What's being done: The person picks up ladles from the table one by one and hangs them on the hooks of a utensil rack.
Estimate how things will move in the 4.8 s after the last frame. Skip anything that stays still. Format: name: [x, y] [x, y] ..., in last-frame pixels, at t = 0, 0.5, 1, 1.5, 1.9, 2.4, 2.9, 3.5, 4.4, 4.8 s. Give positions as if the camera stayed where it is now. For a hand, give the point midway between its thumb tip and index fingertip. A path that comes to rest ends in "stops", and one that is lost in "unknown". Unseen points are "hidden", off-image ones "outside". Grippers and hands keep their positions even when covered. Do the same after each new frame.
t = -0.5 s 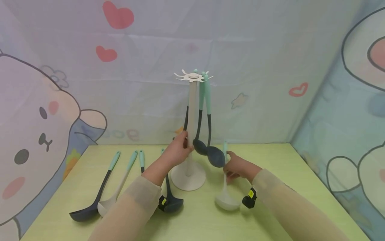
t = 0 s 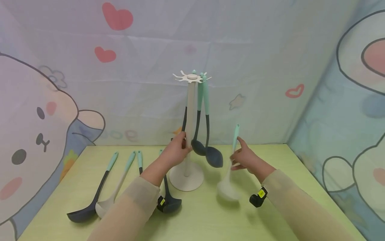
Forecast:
white ladle with mint handle: [231, 163] [240, 142] [228, 137] [213, 139] [211, 139] [210, 139] [206, 138] [200, 135] [194, 129] [194, 129]
right hand: [236, 144] [246, 124] [232, 122] [217, 124] [215, 124] [213, 124] [209, 123] [205, 123] [209, 141] [221, 158]

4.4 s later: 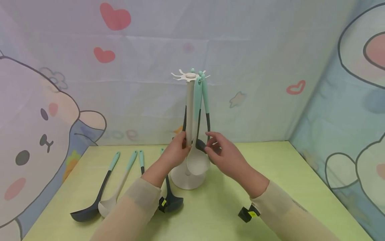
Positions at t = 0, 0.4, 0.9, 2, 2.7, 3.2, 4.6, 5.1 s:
black ladle with mint handle: [167, 181] [167, 181] [167, 181] [167, 181] [166, 179] [165, 171] [153, 128] [165, 127]
left hand: [197, 141] [197, 140] [193, 140] [170, 148] [171, 156] [168, 149] [159, 117] [172, 115]
right hand: [209, 139] [221, 157] [232, 168] [242, 173] [244, 173] [245, 174] [240, 144] [233, 105]

